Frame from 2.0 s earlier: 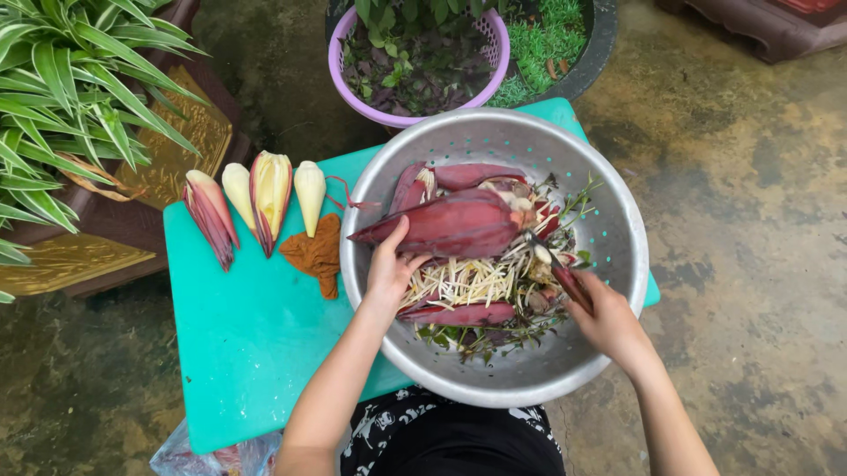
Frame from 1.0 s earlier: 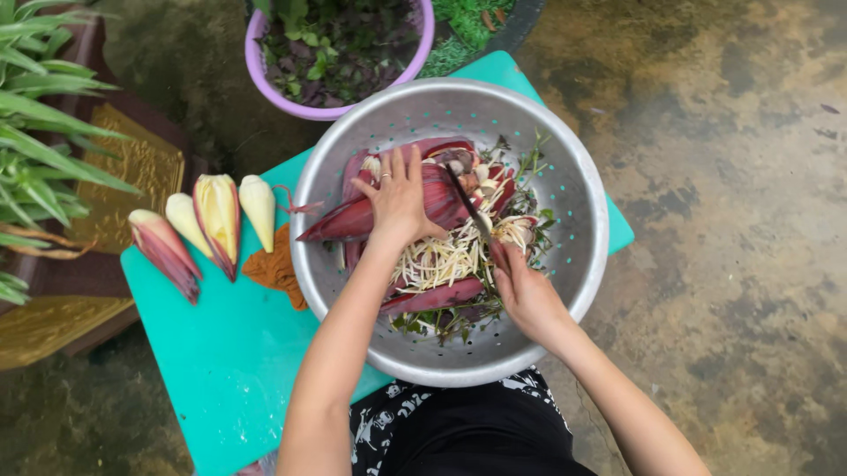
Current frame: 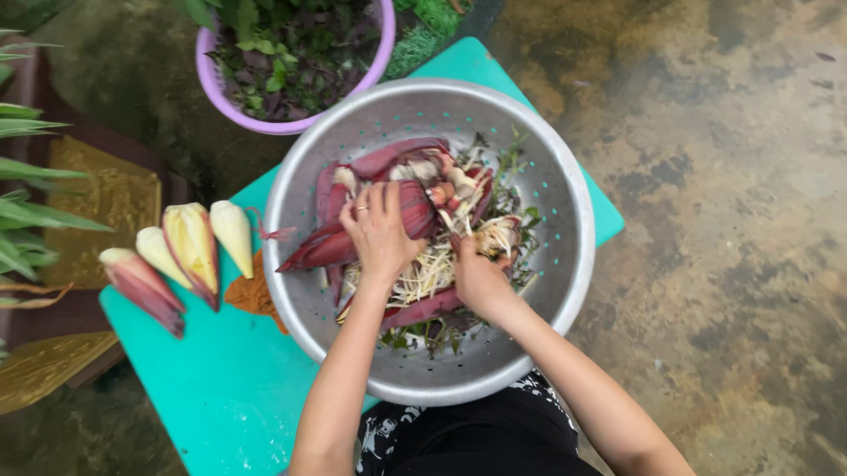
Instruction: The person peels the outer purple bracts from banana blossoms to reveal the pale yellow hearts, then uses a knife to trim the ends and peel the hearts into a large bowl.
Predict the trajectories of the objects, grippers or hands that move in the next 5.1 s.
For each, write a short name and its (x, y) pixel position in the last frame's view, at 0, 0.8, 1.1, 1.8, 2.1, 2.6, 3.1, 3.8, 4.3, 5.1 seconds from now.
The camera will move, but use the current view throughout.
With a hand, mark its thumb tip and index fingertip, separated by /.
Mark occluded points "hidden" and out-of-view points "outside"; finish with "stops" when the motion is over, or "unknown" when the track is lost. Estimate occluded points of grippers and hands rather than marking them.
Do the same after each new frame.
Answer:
large purple banana blossom: (368, 227) (407, 229) (415, 235) (401, 246) (397, 259) (383, 278) (381, 258) (431, 260) (420, 279) (409, 263)
wooden-handled knife: (447, 225) (481, 227) (445, 233) stops
left hand: (420, 242)/(394, 186) (436, 242)/(376, 186) (443, 252)/(379, 210) (428, 292)/(354, 235) (428, 287)/(353, 253) (412, 324)/(337, 257) (405, 300)/(334, 247) (370, 282)/(315, 232) (428, 318)/(406, 243) (440, 294)/(369, 232)
right hand: (462, 262)/(469, 248) (488, 249)/(495, 230) (466, 250)/(473, 233) (452, 241)/(445, 197) (437, 267)/(414, 202) (463, 239)/(434, 195) (409, 325)/(409, 231) (476, 309)/(448, 248) (471, 316)/(445, 274) (464, 291)/(442, 214)

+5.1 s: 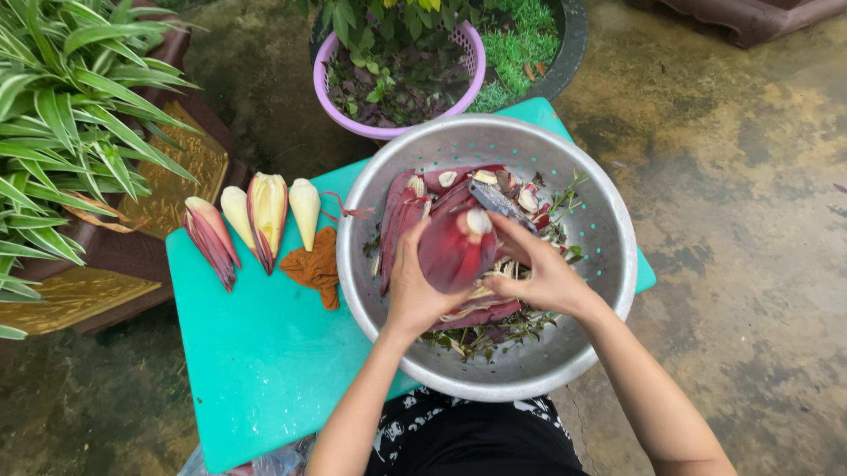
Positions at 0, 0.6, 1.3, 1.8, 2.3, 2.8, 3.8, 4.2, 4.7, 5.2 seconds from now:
large purple banana blossom: (455, 249) (451, 228) (443, 231) (447, 223) (447, 225) (439, 216) stops
wooden-handled knife: (513, 222) (538, 222) (517, 252) (520, 246) (538, 242) (523, 250) (514, 246) (512, 246) (477, 227) (487, 239)
left hand: (472, 286)/(426, 216) (451, 269)/(432, 204) (443, 264)/(426, 200) (444, 266)/(427, 203) (449, 244)/(432, 201) (491, 228)/(488, 233) (466, 255)/(426, 186) (466, 255)/(430, 200) (456, 243)/(420, 204) (463, 245)/(424, 202)
right hand: (498, 284)/(491, 216) (547, 274)/(548, 260) (523, 316)/(527, 291) (519, 301)/(533, 281) (542, 282)/(517, 285) (536, 298)/(512, 297) (517, 290)/(529, 278) (522, 303)/(532, 283) (488, 270)/(502, 254) (503, 279)/(513, 257)

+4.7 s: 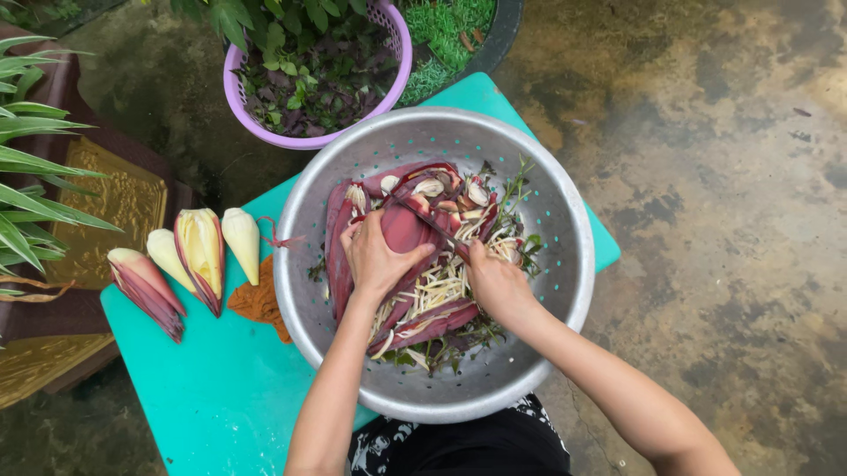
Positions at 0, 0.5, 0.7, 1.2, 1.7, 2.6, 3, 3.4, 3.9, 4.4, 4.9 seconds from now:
large purple banana blossom: (401, 229) (406, 227) (415, 234) (378, 261) (405, 275) (389, 296) (329, 294) (385, 276) (403, 276) (424, 293) (514, 247)
wooden-handled knife: (443, 234) (456, 248) (435, 223) (467, 221) (397, 264) stops
purple bract with pale florets: hidden hidden hidden hidden hidden (390, 276) (439, 257) (415, 286) stops
smooth purple bract: hidden hidden hidden hidden hidden hidden hidden hidden hidden (360, 284) (335, 265)
left hand: (429, 246)/(383, 211) (436, 248)/(388, 208) (442, 257)/(396, 215) (409, 292)/(353, 236) (433, 320)/(368, 247) (403, 334)/(363, 253) (348, 338)/(300, 260) (400, 304)/(348, 241) (396, 310)/(358, 246) (363, 299)/(339, 242) (337, 217)/(285, 182)
right hand: (470, 265)/(482, 245) (486, 273)/(494, 247) (467, 245)/(471, 227) (487, 241)/(500, 230) (438, 301)/(411, 231) (437, 260)/(423, 220) (534, 196)/(530, 144) (445, 306)/(425, 251) (408, 323)/(419, 245) (427, 337)/(427, 259) (536, 294)/(524, 219)

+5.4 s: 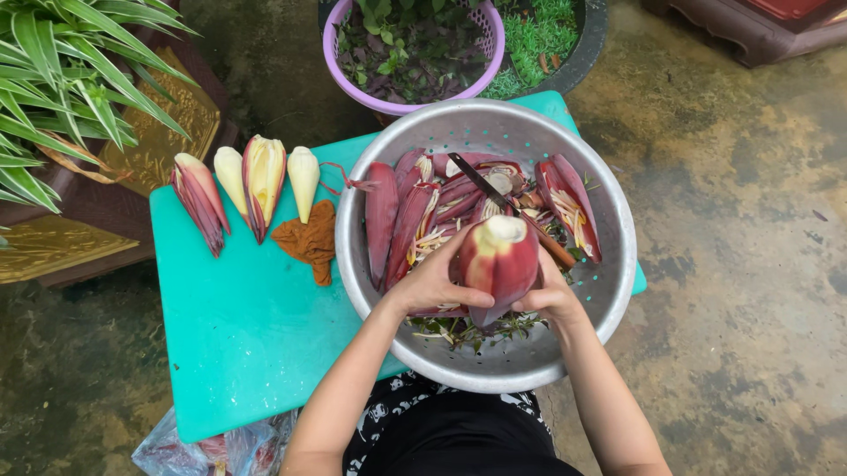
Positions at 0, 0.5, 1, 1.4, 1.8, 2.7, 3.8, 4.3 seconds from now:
large purple banana blossom: (499, 262) (481, 253) (487, 267) (469, 263) (449, 270) (410, 244) (430, 203) (437, 208)
wooden-handled knife: (511, 208) (511, 208) (511, 208) (511, 208) (511, 208) (511, 208) (523, 246) (500, 195)
pinkish-red bract: hidden hidden hidden hidden (497, 246) (580, 168) (576, 190) (576, 190)
left hand: (493, 304)/(493, 224) (504, 294)/(459, 215) (506, 305)/(460, 236) (491, 294)/(449, 234) (458, 297)/(441, 229) (423, 262)/(402, 210) (421, 200)/(387, 190) (413, 204)/(408, 193)
right hand: (528, 300)/(509, 226) (504, 282)/(510, 215) (509, 289)/(503, 230) (505, 268)/(493, 227) (506, 278)/(491, 217) (606, 154)/(620, 119) (522, 301)/(536, 287) (500, 244)/(513, 225)

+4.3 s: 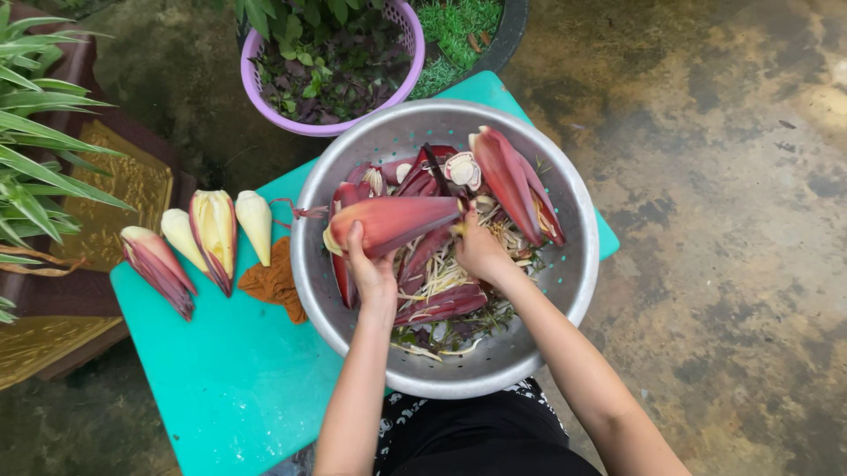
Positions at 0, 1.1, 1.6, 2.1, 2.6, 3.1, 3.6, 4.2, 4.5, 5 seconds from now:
large purple banana blossom: (390, 223) (423, 237) (416, 215) (429, 223) (428, 226) (402, 229) (405, 259) (384, 261) (375, 262) (354, 253)
wooden-handled knife: (450, 194) (458, 209) (477, 212) (494, 249) (477, 251) (459, 222) (423, 257) stops
left hand: (364, 227)/(360, 216) (457, 284)/(399, 232) (433, 249)/(394, 184) (446, 253)/(412, 196) (439, 249)/(414, 204) (428, 253)/(387, 208) (440, 278)/(387, 231) (419, 270)/(362, 240) (414, 271)/(356, 242) (393, 263)/(341, 233)
right hand: (464, 241)/(474, 219) (444, 260)/(456, 237) (480, 262)/(497, 236) (507, 283)/(517, 268) (508, 298)/(513, 281) (469, 251)/(481, 232) (435, 270)/(424, 223) (414, 262)/(399, 223) (408, 254)/(390, 224) (384, 259)/(366, 214)

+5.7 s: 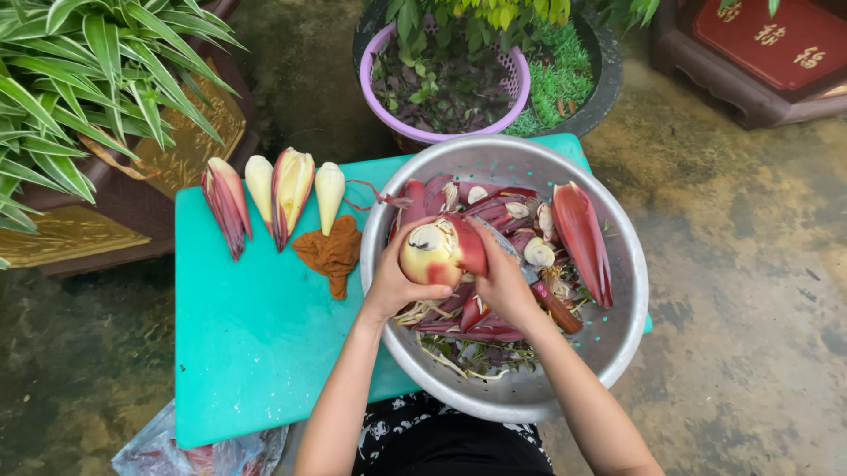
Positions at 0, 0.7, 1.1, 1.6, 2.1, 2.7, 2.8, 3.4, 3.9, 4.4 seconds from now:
large purple banana blossom: (431, 253) (447, 270) (449, 261) (466, 242) (461, 251) (461, 251) (461, 251) (461, 251) (461, 251) (468, 259)
pinkish-red bract: (582, 239) (582, 239) (583, 231) (630, 208) (529, 238) (499, 257) (496, 255) (484, 246) (494, 237) (597, 232)
pinkish-red bract: (468, 245) (547, 247) (581, 210) hidden hidden hidden hidden hidden hidden hidden
left hand: (450, 294)/(433, 222) (466, 308)/(449, 237) (469, 292)/(448, 230) (481, 265)/(441, 210) (557, 255)/(515, 197) (497, 244)/(484, 214) (489, 240)/(476, 211) (470, 239)/(468, 220) (486, 286)/(470, 259) (471, 255)/(454, 225)
right hand: (478, 270)/(470, 218) (546, 242)/(547, 216) (602, 222)/(606, 208) (640, 214)/(636, 204) (543, 247)/(551, 224) (506, 255)/(517, 234) (508, 249)/(516, 234) (483, 261)/(488, 243) (512, 208)/(512, 210) (604, 237)/(617, 223)

